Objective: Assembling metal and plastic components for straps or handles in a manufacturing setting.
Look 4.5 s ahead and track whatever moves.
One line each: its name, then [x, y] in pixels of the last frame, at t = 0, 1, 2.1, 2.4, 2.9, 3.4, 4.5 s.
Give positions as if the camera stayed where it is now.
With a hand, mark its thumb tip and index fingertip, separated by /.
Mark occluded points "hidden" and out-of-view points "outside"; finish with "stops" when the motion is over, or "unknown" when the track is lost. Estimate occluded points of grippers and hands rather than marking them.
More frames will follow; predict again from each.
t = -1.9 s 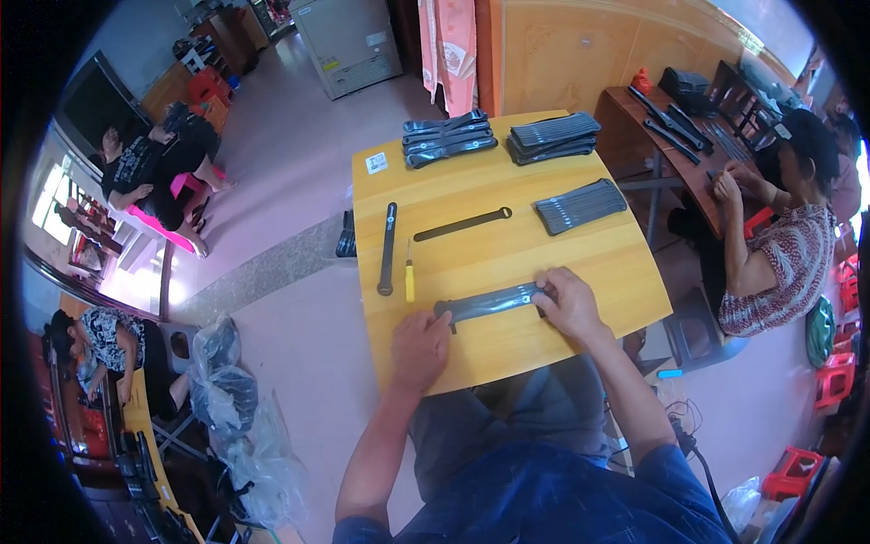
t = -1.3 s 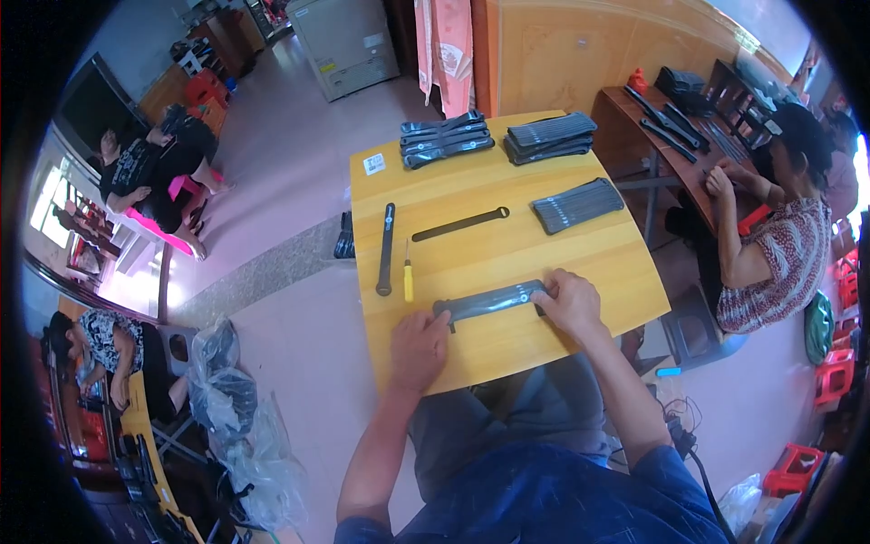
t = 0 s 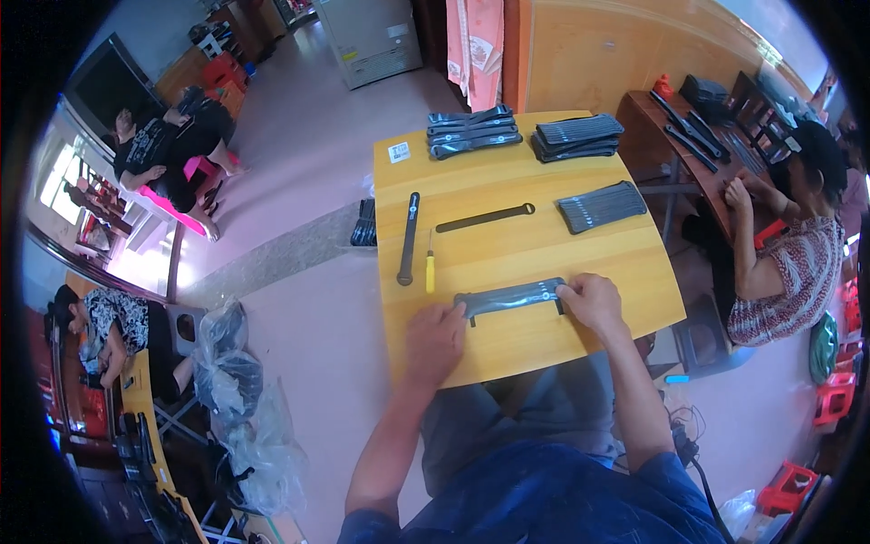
stack of black straps: [510, 296] [498, 299] [492, 300] [491, 300] [489, 299] [509, 293] [504, 293]
left hand: [462, 323]/[463, 308] [461, 318]/[450, 317] [461, 320]/[457, 312] [464, 319]/[460, 320] [462, 303]/[458, 303] [483, 314]/[482, 303] [488, 301]/[488, 300]
right hand: [559, 289]/[571, 296] [500, 307]/[505, 298] [493, 309]/[497, 301] [493, 309]/[498, 301] [491, 313]/[497, 305] [496, 311]/[496, 307] [518, 299]/[521, 297]

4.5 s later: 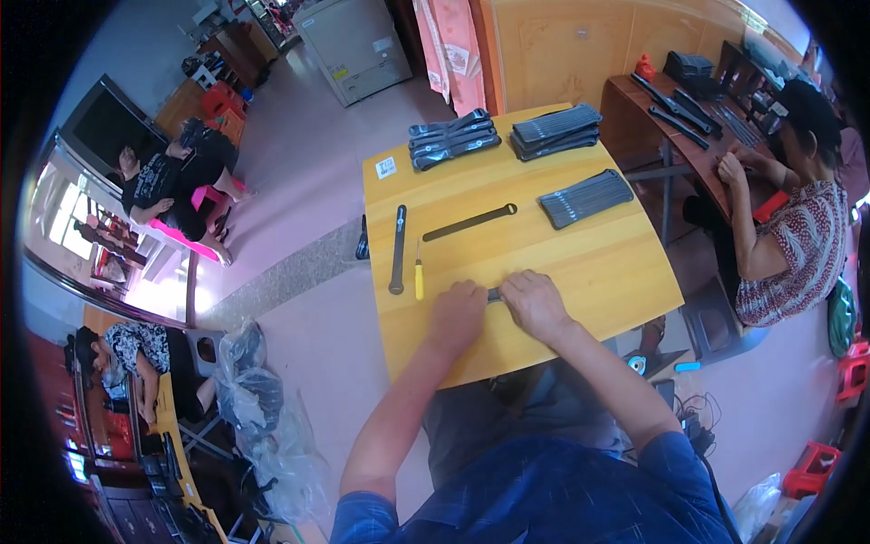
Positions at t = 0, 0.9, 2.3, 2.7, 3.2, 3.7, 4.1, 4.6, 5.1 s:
black strap with white logo: hidden hidden [519, 287] [515, 288] [510, 260] [385, 123] [429, 244] [472, 358] [469, 347]
left hand: [480, 303]/[480, 302] [497, 295]/[492, 294] [497, 291]/[490, 290] [495, 280]/[488, 279] [502, 243]/[495, 240] [378, 144]/[392, 152] [442, 315]/[449, 308] [464, 371]/[467, 356] [466, 332]/[454, 343]
right hand: [508, 299]/[510, 296] [506, 290]/[509, 288] [495, 331]/[499, 305] [492, 333]/[500, 309] [491, 334]/[499, 312] [492, 338]/[497, 313] [501, 339]/[503, 310] [517, 301]/[514, 287] [518, 303]/[516, 284]

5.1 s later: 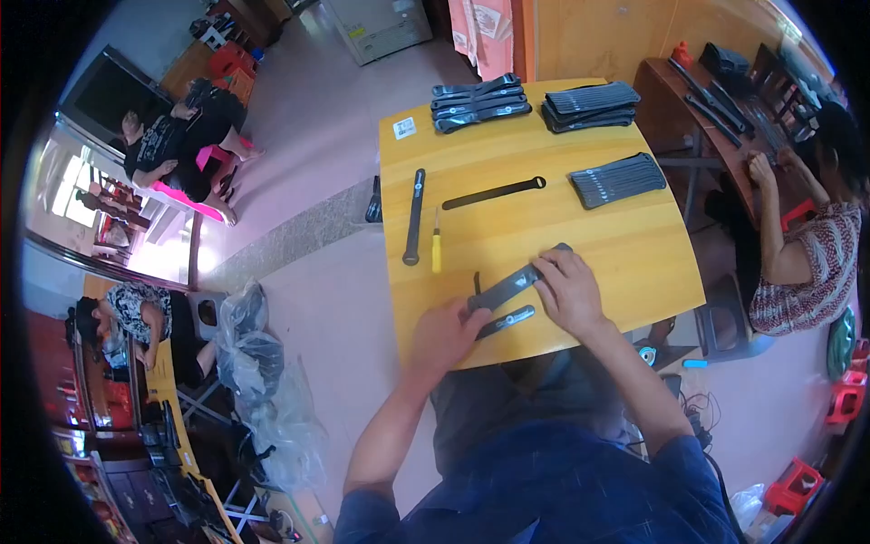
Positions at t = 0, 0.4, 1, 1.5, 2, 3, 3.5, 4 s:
stack of black straps: [515, 283] [486, 223] [536, 292] [517, 285] [519, 281] [517, 282] [527, 278] [540, 271]
left hand: [483, 310]/[469, 321] [464, 250]/[457, 270] [485, 305]/[484, 315] [465, 291]/[463, 306] [471, 287]/[465, 300] [469, 285]/[457, 296] [529, 244]/[520, 212] [529, 247]/[519, 216]
right hand: [540, 283]/[540, 263] [573, 265]/[577, 243] [579, 267]/[577, 269] [562, 272]/[566, 263] [561, 266]/[570, 260] [561, 270]/[570, 258] [529, 308]/[536, 260] unknown

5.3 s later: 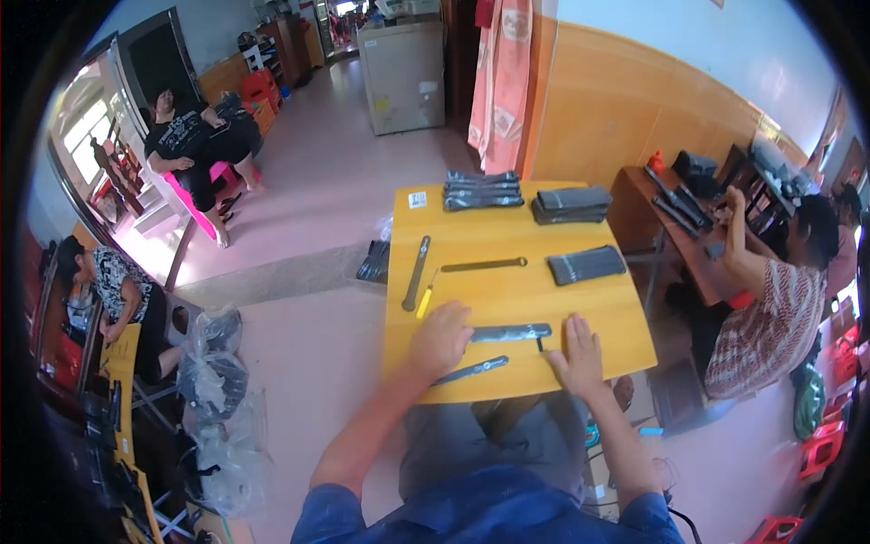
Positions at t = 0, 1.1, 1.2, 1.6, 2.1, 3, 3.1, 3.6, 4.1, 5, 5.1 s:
black strap with white logo: [461, 373] [469, 379] [468, 380] [465, 390] [469, 396] [527, 387] [526, 383] [508, 346] [503, 336] stops
left hand: [471, 332]/[468, 309] [450, 396]/[450, 383] [448, 398]/[449, 385] [435, 407]/[440, 397] [433, 401]/[437, 394] [463, 390]/[466, 392] [463, 385]/[466, 390] [450, 348]/[448, 356] [453, 340]/[449, 347] stops
right hand: [547, 357]/[569, 322] [490, 394]/[489, 379] [491, 395]/[490, 380] [497, 402]/[497, 387] [499, 419]/[500, 408] [517, 381]/[506, 384] [516, 378]/[505, 381] [535, 341]/[533, 341] stops

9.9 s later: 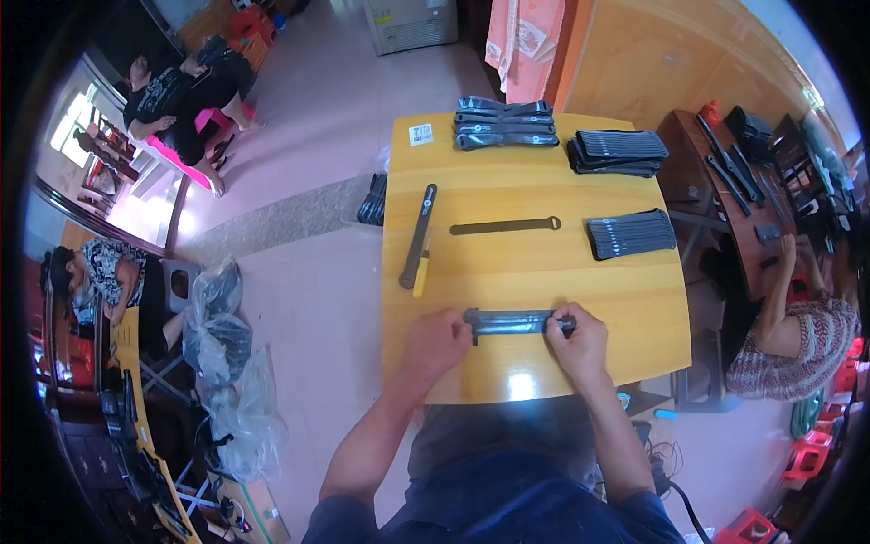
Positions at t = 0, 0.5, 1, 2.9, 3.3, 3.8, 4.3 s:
left hand: [468, 327]/[459, 329] [482, 334]/[471, 312] [520, 369]/[507, 317] [541, 384]/[538, 330] [495, 372]/[478, 318] [487, 371]/[465, 321] [488, 372]/[469, 325]
right hand: [553, 320]/[559, 319] [550, 317]/[557, 315] [551, 314]/[557, 311] [537, 358]/[558, 311] unknown

